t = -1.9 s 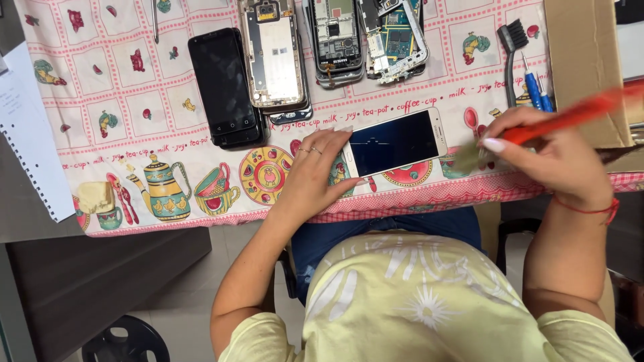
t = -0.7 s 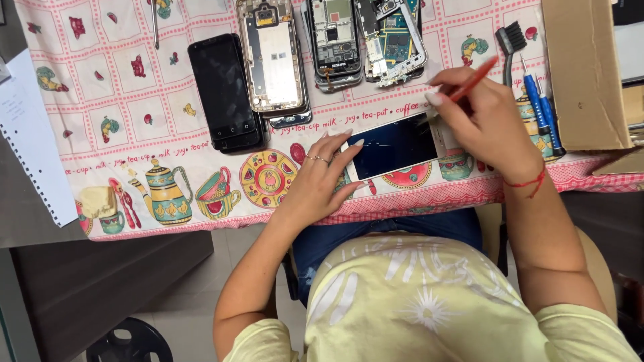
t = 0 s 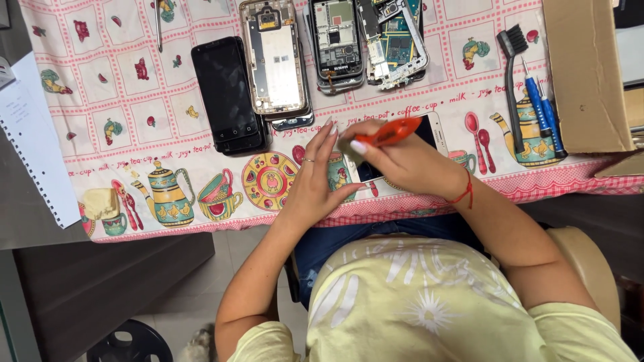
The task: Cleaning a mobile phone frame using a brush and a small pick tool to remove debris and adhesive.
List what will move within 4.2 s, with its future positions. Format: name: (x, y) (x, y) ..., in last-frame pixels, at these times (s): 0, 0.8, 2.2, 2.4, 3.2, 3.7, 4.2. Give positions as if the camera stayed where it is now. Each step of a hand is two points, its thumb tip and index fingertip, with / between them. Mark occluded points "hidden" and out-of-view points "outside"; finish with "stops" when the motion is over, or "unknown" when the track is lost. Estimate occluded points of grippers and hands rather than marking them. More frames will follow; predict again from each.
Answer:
orange-handled paintbrush: (377, 137) (452, 94) (356, 162) (357, 171) (448, 94) (347, 174) (360, 192)
left hand: (363, 183)/(338, 130) (364, 186)/(354, 151) (359, 183)/(334, 132) (360, 183)/(335, 131) (361, 186)/(341, 138) (355, 177)/(338, 132) (353, 184)/(346, 136)
right hand: (357, 145)/(341, 137) (435, 103)/(434, 98) (347, 170)/(341, 161) (344, 182)/(356, 183) (441, 104)/(458, 64) (346, 169)/(336, 162) (350, 205)/(350, 192)

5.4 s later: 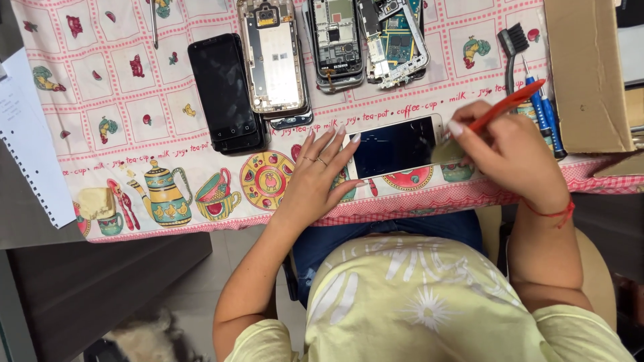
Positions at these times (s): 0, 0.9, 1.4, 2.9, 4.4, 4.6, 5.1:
orange-handled paintbrush: (485, 121) (456, 148) (415, 166) (364, 145) (392, 166) (380, 162) (371, 179)
left hand: (361, 181)/(356, 143) (362, 183)/(353, 138) (364, 183)/(353, 138) (361, 183)/(343, 134) (361, 185)/(349, 132) (363, 184)/(342, 131) (362, 185)/(349, 133)
right hand: (455, 127)/(454, 129) (430, 155)/(434, 157) (399, 162)/(396, 157) (339, 132)/(339, 123) (365, 174)/(370, 171) (351, 159)/(348, 146) (354, 184)/(360, 183)

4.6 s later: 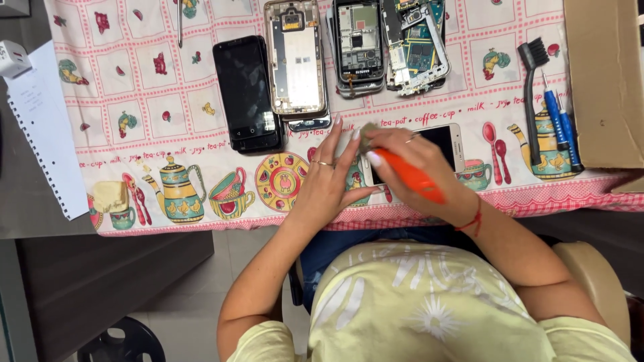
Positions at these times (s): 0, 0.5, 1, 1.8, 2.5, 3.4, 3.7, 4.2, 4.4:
orange-handled paintbrush: (399, 166) (387, 183) (425, 168) (400, 187) (430, 150) (462, 170) (406, 189) (527, 148) (568, 147)
left hand: (377, 188)/(360, 135) (375, 189)/(365, 137) (381, 204)/(364, 136) (373, 191)/(364, 135) (377, 188)/(363, 135) (380, 187)/(363, 134) (378, 201)/(361, 134) (379, 189)/(361, 138) (380, 197)/(374, 151)
right hand: (370, 162)/(366, 149) (370, 187)/(375, 186) (389, 170)/(389, 178) (383, 187)/(385, 192) (402, 151)/(392, 144) (431, 167)/(426, 172) (377, 183)/(372, 189) (489, 149)/(481, 158) (540, 138)/(531, 145)

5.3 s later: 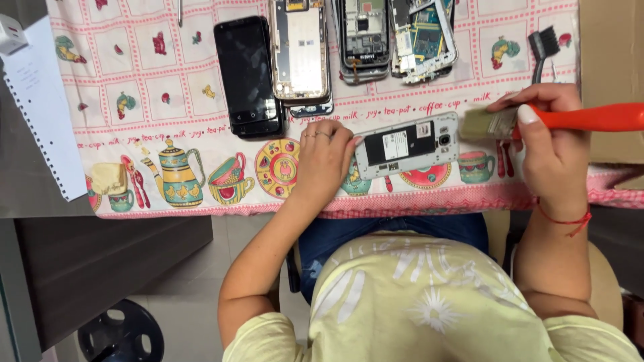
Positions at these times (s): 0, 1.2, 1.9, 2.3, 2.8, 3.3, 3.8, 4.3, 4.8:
orange-handled paintbrush: (558, 120) (521, 94) (435, 121) (368, 170) (373, 163) (389, 158) (394, 155) (381, 174) (403, 150)
left hand: (358, 137)/(346, 139) (373, 187)/(359, 136) (379, 183)/(363, 135) (367, 173)/(352, 121) (377, 179)/(346, 116) (377, 181)/(348, 116) (375, 182)/(351, 118) (370, 174)/(357, 118) (376, 174)/(358, 119)
right hand: (525, 106)/(518, 101) (489, 93)/(487, 87) (412, 119)/(404, 111) (361, 174)/(354, 170) (364, 168)/(355, 157) (371, 156)/(360, 142) (378, 164)/(368, 162) (362, 170)/(354, 160) (379, 149)/(374, 139)

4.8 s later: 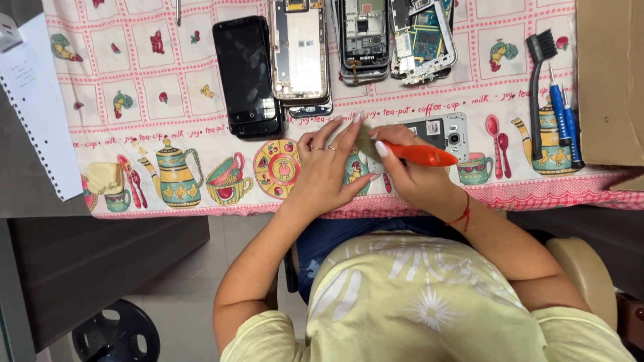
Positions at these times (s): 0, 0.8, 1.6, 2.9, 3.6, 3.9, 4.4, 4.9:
orange-handled paintbrush: (402, 151) (413, 184) (520, 141) (565, 124) (472, 132) (420, 150) (476, 137) (426, 130)
left hand: (375, 175)/(358, 119) (375, 180)/(373, 134) (379, 174)/(371, 136) (382, 172)/(371, 138) (381, 173)/(371, 137) (380, 174)/(370, 138) (381, 173)/(369, 136) (380, 173)/(359, 122)
right hand: (379, 150)/(374, 140) (394, 181)/(386, 178) (487, 143)/(480, 141) (524, 118)/(521, 116) (446, 129)/(443, 117) (387, 148)/(382, 134) (448, 137)/(449, 130) (397, 127)/(389, 115)

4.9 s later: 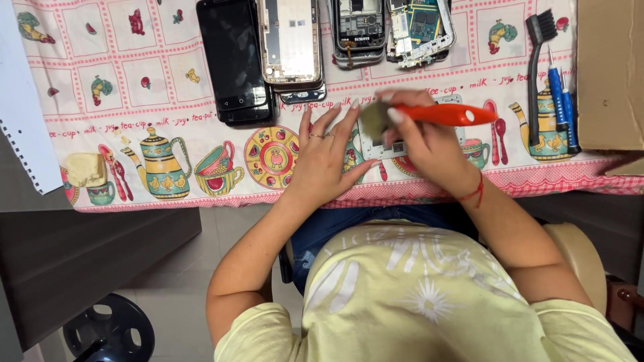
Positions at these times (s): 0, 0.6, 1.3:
orange-handled paintbrush: (425, 115) (488, 113) (554, 108)
right hand: (395, 111)/(386, 99) (437, 116)/(430, 104) (538, 90)/(535, 74)

